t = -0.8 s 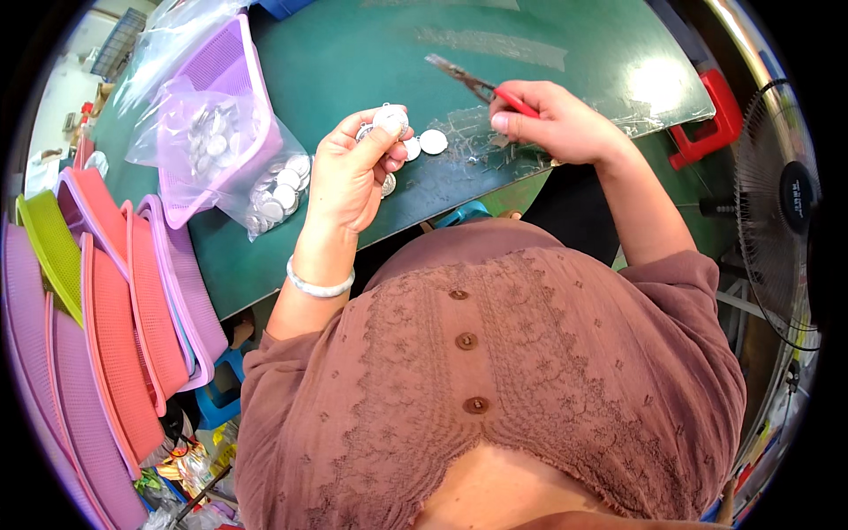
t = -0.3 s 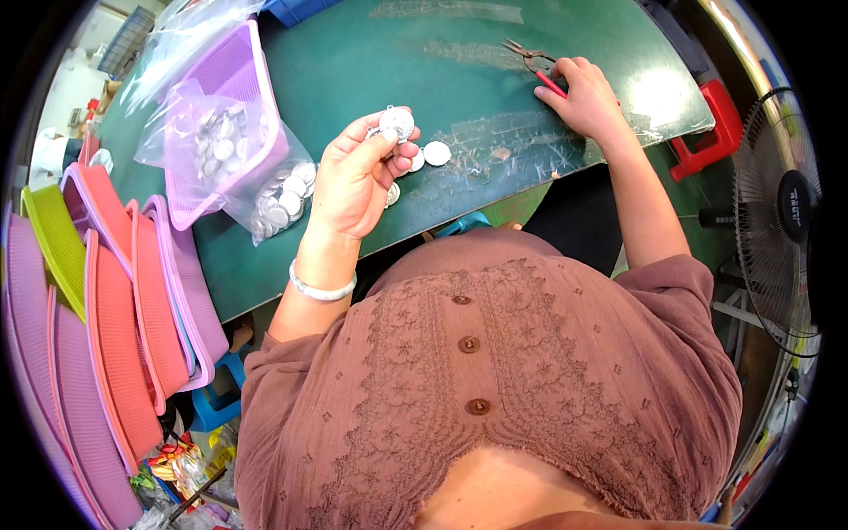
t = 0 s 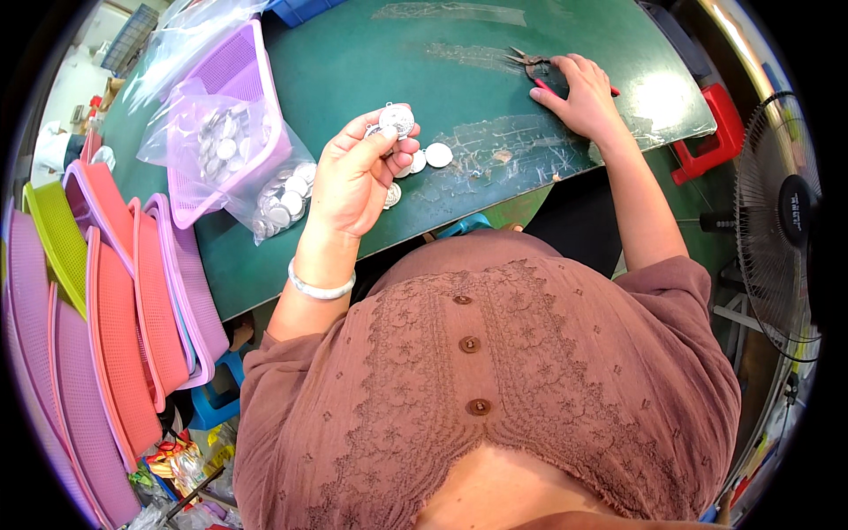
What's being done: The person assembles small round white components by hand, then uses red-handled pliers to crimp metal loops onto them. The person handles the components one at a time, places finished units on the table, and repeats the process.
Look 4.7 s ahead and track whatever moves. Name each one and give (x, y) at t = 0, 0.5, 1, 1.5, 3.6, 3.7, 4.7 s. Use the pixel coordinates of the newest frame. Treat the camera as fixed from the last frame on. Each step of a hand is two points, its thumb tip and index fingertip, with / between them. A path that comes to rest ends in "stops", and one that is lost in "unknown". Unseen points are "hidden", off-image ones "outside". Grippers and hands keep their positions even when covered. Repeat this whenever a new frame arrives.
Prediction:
round silver-white pendant: (396, 121) (413, 123) (426, 112) (428, 114) (411, 90) stops
round silver-white pendant: (375, 132) (391, 135) (395, 137) (395, 131) hidden (383, 97) (386, 99)
left hand: (387, 130)/(401, 111) (406, 137)/(417, 115) (376, 126)/(411, 113) (376, 127)/(410, 112) unknown
right hand: (541, 86)/(556, 60) (444, 124)/(432, 102) (442, 108)/(435, 86) (444, 106)/(437, 88) (425, 84)/(420, 72) stops

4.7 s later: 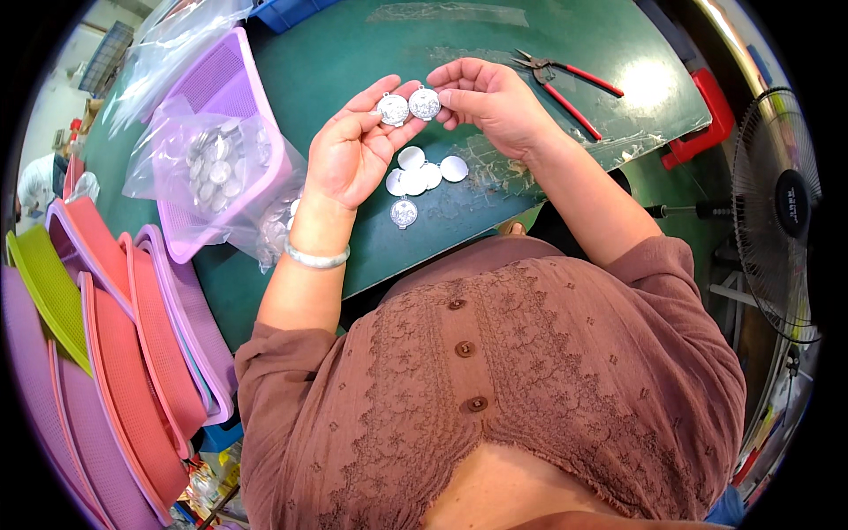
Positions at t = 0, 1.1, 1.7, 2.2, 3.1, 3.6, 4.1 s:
red-handled pliers: (560, 81) (560, 81) (560, 81) (560, 81) (564, 82) (532, 80) (492, 133)
round silver-white pendant: (424, 103) (424, 102) (410, 113) (417, 114) (401, 134) hidden hidden
left hand: (374, 112)/(397, 81) (389, 109)/(391, 99) (382, 107)/(389, 97) (381, 107)/(392, 96) (394, 107)/(409, 99) (403, 110)/(411, 108) (414, 117)/(421, 115)
right hand: (439, 96)/(429, 84) (435, 96)/(428, 81) (418, 120)/(416, 92) (420, 129)/(416, 103) (551, 92)/(561, 56) (530, 89)/(535, 73) (502, 148)/(480, 120)

